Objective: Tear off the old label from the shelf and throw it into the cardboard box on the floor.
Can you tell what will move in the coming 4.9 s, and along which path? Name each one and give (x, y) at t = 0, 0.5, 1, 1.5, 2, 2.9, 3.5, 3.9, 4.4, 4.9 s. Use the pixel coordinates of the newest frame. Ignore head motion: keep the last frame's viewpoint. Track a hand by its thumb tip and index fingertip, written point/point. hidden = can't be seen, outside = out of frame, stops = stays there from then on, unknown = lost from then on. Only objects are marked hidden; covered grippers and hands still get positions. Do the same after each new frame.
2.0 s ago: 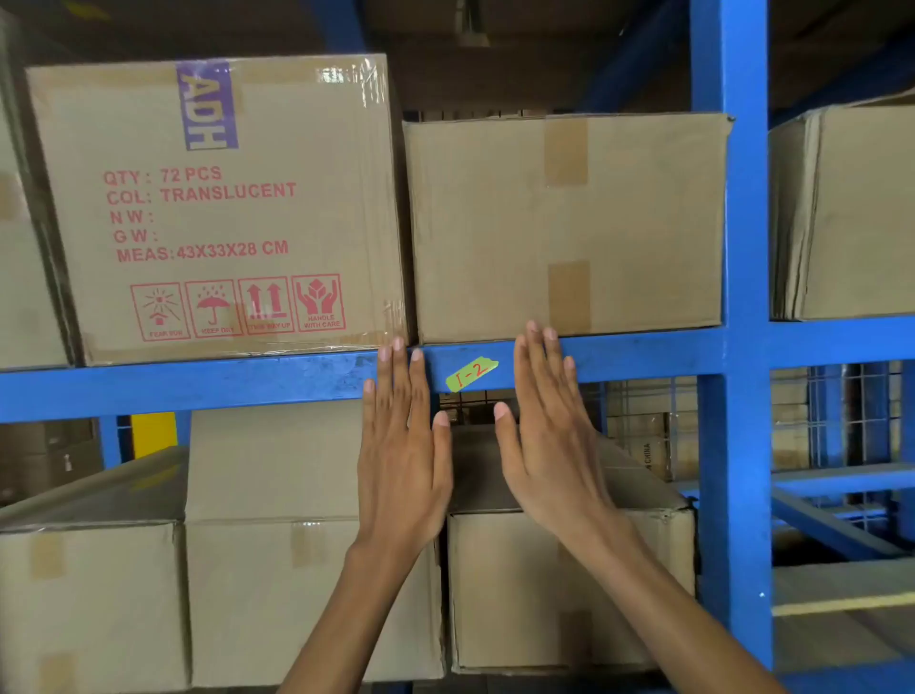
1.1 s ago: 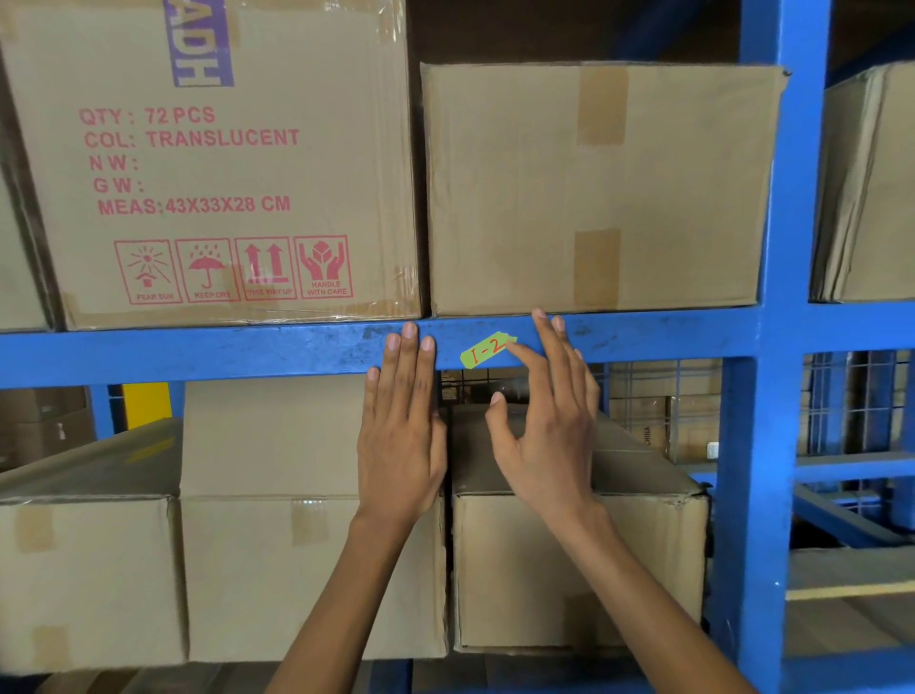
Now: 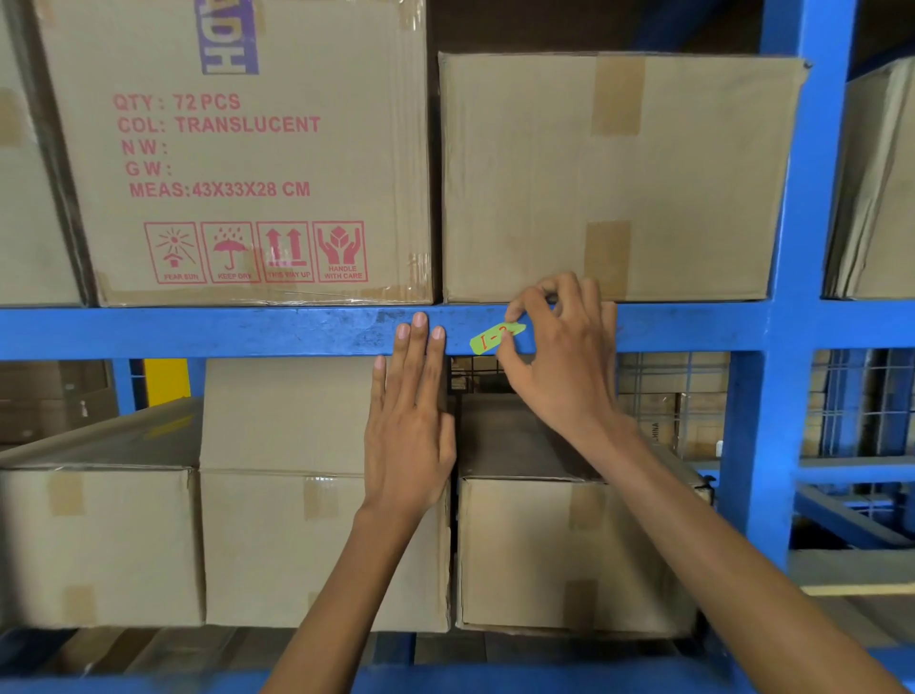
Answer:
narrow green label marked 1-2: (495, 338) (491, 347) (555, 364) (818, 340) (870, 448) outside outside outside outside outside
left hand: (427, 416)/(429, 327) (436, 418)/(428, 327) (501, 401)/(452, 326) (773, 401)/(730, 315) (829, 485)/(799, 400) outside outside outside outside outside
right hand: (507, 334)/(519, 319) (518, 341)/(522, 333) (591, 359)/(594, 359) (858, 342)/(865, 338) (909, 458)/(905, 452) outside outside outside outside outside

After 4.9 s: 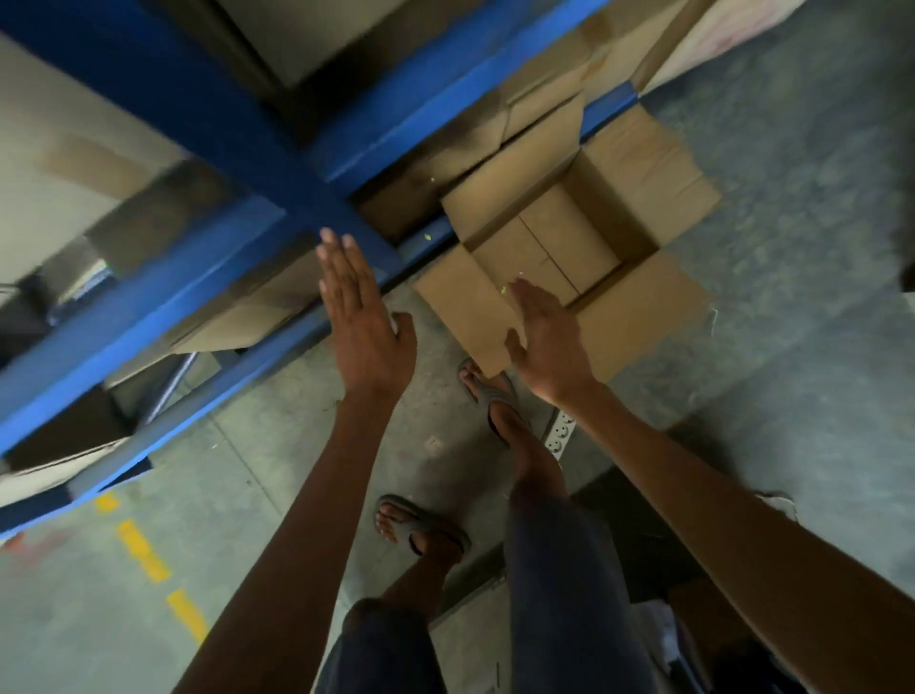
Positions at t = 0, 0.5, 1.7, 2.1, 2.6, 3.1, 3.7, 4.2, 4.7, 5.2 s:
narrow red-orange label: outside outside outside outside hidden hidden hidden outside (511, 253) (533, 268)

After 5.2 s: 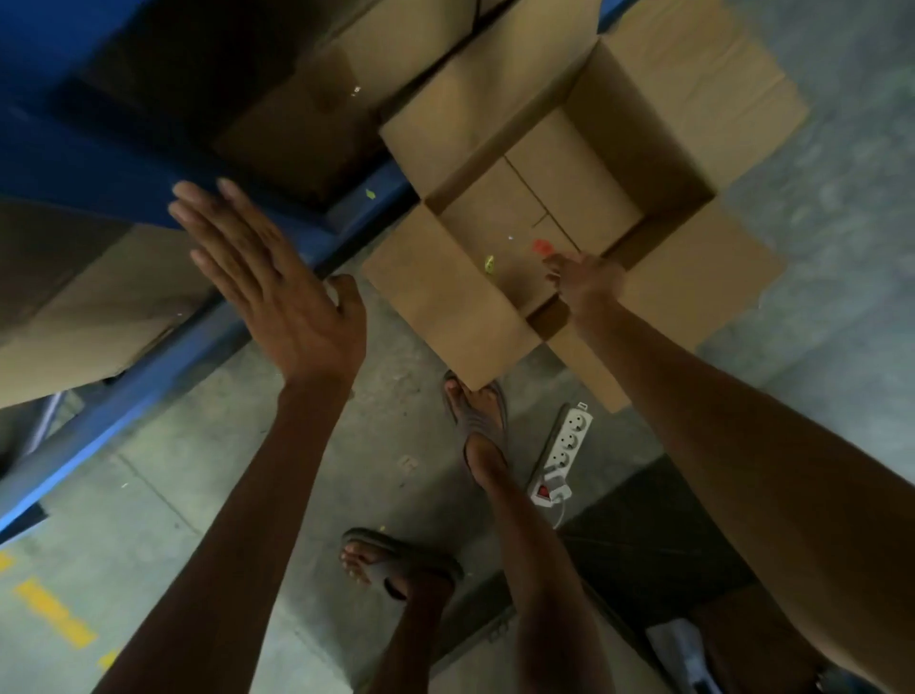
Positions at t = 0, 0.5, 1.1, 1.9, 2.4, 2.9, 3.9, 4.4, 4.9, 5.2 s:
narrow red-orange label: (543, 249) (573, 250) (533, 162) stops
left hand: (335, 279)/(219, 208) (356, 275)/(243, 207) unknown

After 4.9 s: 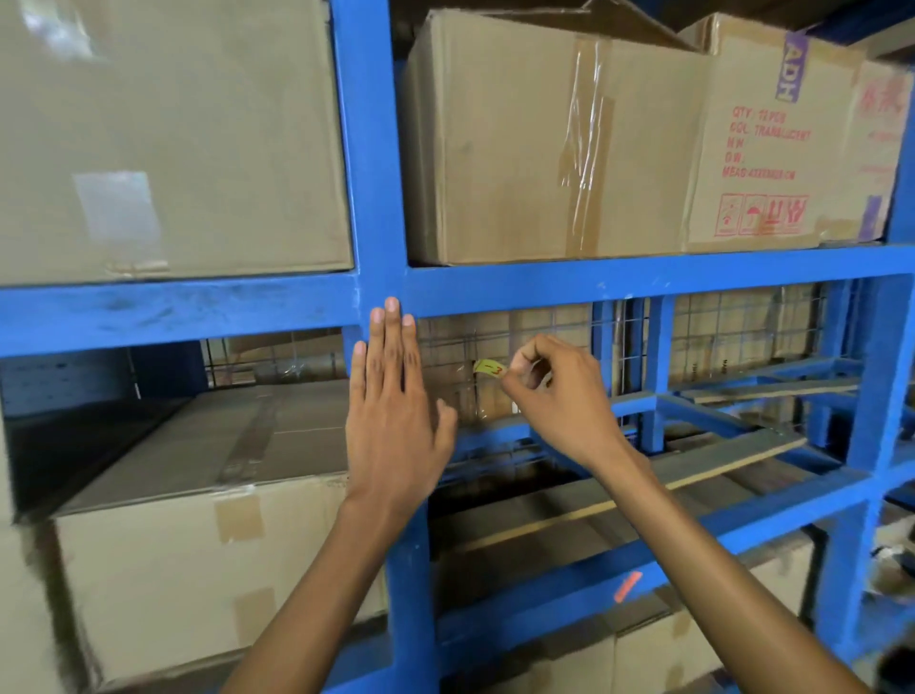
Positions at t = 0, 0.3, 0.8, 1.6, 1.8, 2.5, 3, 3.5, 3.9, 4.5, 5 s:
narrow green label marked 1-3: (490, 368) (505, 476) outside outside outside hidden hidden hidden hidden hidden hidden
narrow red-orange label: (628, 585) (628, 585) (628, 585) (628, 585) (628, 585) (628, 585) (628, 585) (628, 585) (628, 585) (615, 615) (618, 640)
left hand: (439, 400)/(401, 316) (447, 517)/(404, 435) outside outside outside outside outside outside outside/(593, 614) outside/(582, 609) outside/(582, 606)
right hand: (504, 373)/(517, 378) (516, 486)/(528, 497) outside outside outside outside outside outside (654, 641)/(654, 585) (654, 617)/(651, 599) (650, 640)/(656, 637)

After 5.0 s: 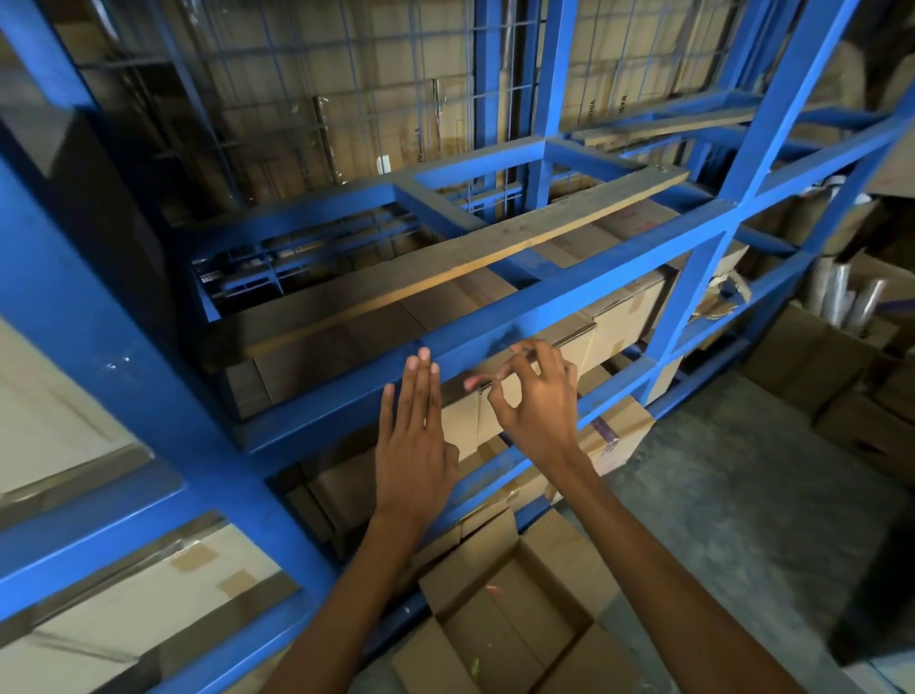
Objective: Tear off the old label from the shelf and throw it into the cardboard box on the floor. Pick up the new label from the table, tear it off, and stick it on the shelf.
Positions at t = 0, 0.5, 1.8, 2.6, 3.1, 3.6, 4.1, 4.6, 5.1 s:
narrow red-orange label: (479, 379) (421, 401) (466, 628) (531, 651) (520, 646) stops
left hand: (441, 438)/(425, 363) (379, 509)/(336, 428) (373, 644)/(338, 604) (394, 651)/(354, 622) (405, 672)/(377, 630) outside outside unknown
right hand: (498, 381)/(504, 376) (428, 422)/(433, 418) (454, 651)/(458, 648) (510, 638)/(521, 637) (501, 684)/(512, 681) outside unknown

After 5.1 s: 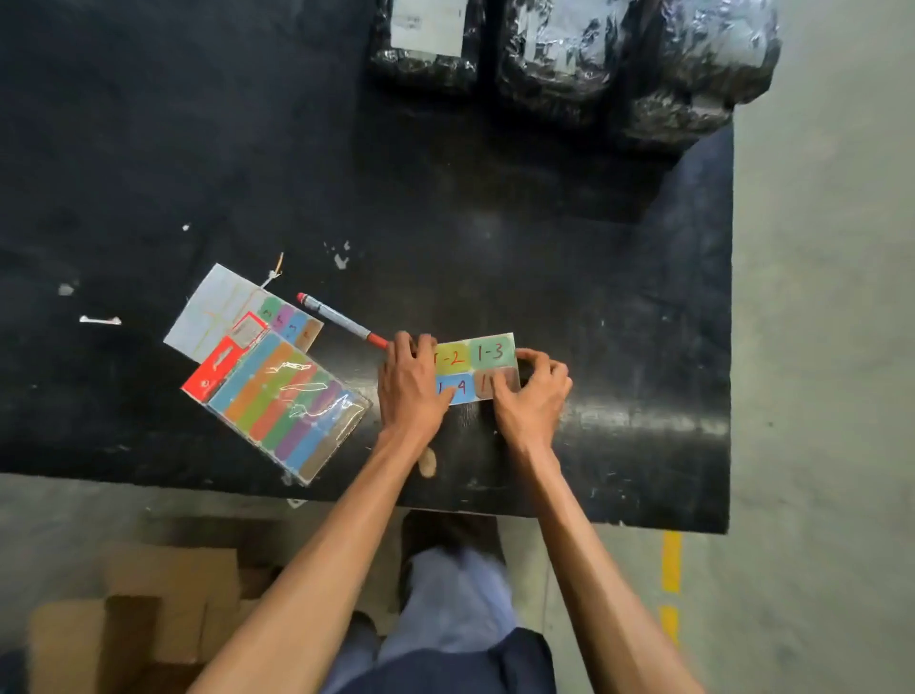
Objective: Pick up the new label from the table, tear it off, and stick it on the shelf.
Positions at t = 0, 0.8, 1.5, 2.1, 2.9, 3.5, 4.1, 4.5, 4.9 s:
sheet of numbered colored labels: (473, 369) (222, 492) outside outside hidden hidden hidden hidden hidden
wide yellow-green label marked 1-2: (450, 358) (182, 506) outside outside hidden hidden hidden hidden hidden
left hand: (454, 386)/(433, 346) (155, 514)/(100, 497) outside unknown
right hand: (495, 372)/(514, 358) (167, 487)/(189, 462) outside unknown

